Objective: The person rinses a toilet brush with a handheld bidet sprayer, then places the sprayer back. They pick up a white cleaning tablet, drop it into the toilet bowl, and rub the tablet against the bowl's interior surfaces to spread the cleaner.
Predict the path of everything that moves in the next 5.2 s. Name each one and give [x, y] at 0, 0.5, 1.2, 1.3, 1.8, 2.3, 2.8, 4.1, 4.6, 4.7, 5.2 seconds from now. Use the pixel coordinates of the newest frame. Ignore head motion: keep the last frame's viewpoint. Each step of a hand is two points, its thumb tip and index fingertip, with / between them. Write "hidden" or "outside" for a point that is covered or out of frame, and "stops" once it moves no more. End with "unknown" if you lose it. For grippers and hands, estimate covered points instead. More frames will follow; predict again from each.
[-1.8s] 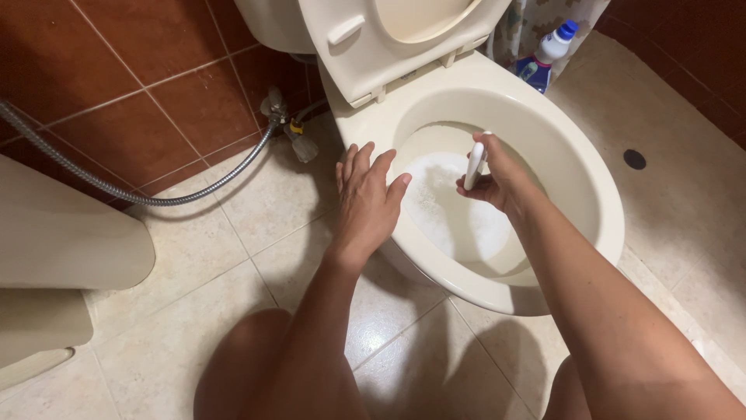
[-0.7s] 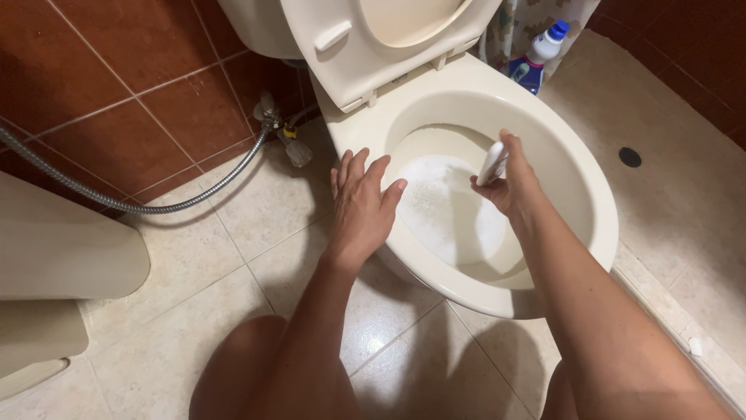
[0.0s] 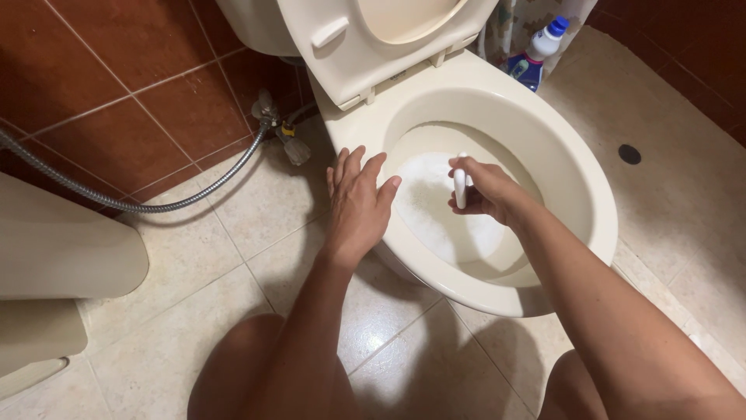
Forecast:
small flat white tablet-shaped case: [460, 184] [473, 210] [525, 215] [532, 225] [553, 224] [511, 202] [499, 187] [501, 171] [474, 169] [463, 170] [446, 182]
left hand: [397, 180]/[382, 157] [397, 178]/[381, 156] [400, 180]/[384, 157] [399, 181]/[384, 159] [406, 187]/[391, 164] [425, 197]/[407, 170] [423, 198]/[404, 172] [414, 199]/[395, 172] [410, 195]/[392, 169] [408, 193]/[391, 168] [401, 190]/[381, 166]
right hand: [455, 161]/[452, 178] [459, 198]/[460, 207] [513, 232]/[509, 209] [518, 235]/[514, 214] [543, 239]/[540, 211] [497, 206]/[494, 192] [487, 185]/[487, 178] [523, 144]/[510, 164] [484, 139]/[479, 157] [471, 140]/[463, 157] [443, 153]/[436, 169]

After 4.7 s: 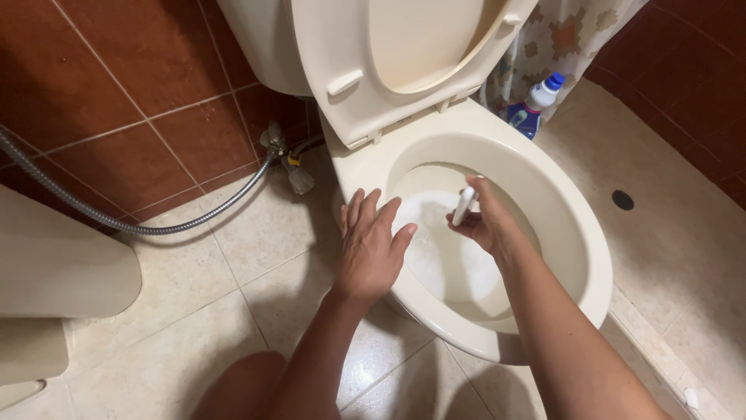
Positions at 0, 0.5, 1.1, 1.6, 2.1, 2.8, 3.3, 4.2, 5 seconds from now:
small flat white tablet-shaped case: [464, 205] [448, 216] [463, 239] [483, 209] [495, 225] [479, 205] [498, 191] [507, 216] [518, 217]
left hand: [413, 227]/[396, 201] [405, 224]/[387, 199] [414, 223]/[396, 197] [508, 204]/[462, 193] [509, 194]/[490, 203] [507, 193]/[471, 195] [523, 182]/[477, 180] [534, 221]/[485, 204] [550, 223]/[499, 210]
right hand: [473, 177]/[464, 192] [446, 189]/[438, 203] [451, 227]/[454, 235] [520, 200]/[464, 215] [575, 208]/[519, 210] [656, 203]/[602, 191] [665, 204]/[619, 189] [656, 206]/[618, 190] [616, 235]/[619, 206]

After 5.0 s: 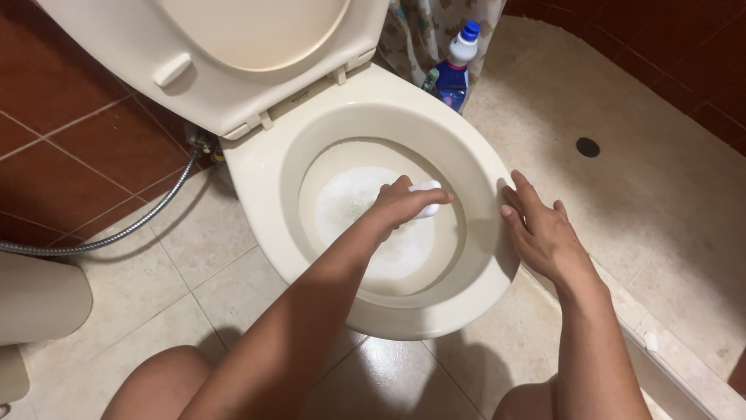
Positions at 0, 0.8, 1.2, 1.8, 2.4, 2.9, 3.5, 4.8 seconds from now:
small flat white tablet-shaped case: [425, 198] [433, 212] [439, 214] [440, 236] [418, 245] [428, 224] [433, 216] [429, 153]
left hand: [449, 202]/[413, 192] [456, 216]/[429, 215] [460, 219]/[425, 209] [458, 241]/[434, 235] [430, 259]/[409, 240] [447, 227]/[416, 220] [451, 219]/[414, 207] [457, 151]/[407, 151]
right hand: [507, 207]/[514, 174] [507, 206]/[513, 173] [506, 206]/[510, 175] [505, 215]/[510, 184] [501, 218]/[509, 185] [499, 219]/[507, 189] [492, 223]/[502, 188] [537, 253]/[559, 203]

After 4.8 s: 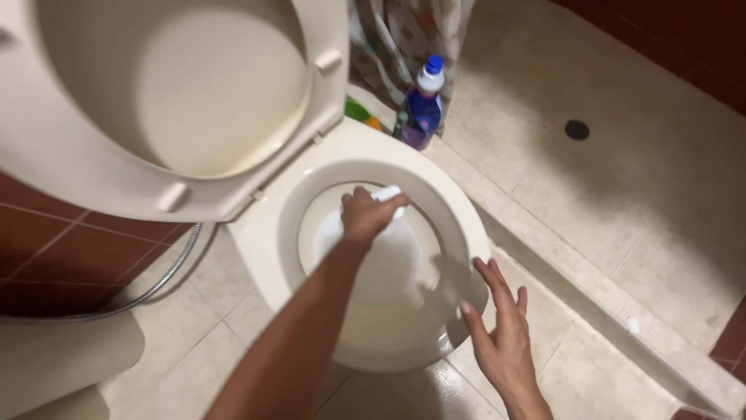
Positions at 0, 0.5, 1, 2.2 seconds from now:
small flat white tablet-shaped case: [388, 202] [400, 233] hidden hidden
left hand: [409, 202]/[372, 197] [393, 179]/[383, 226] unknown
right hand: [461, 304]/[478, 261] [411, 299]/[435, 234] unknown

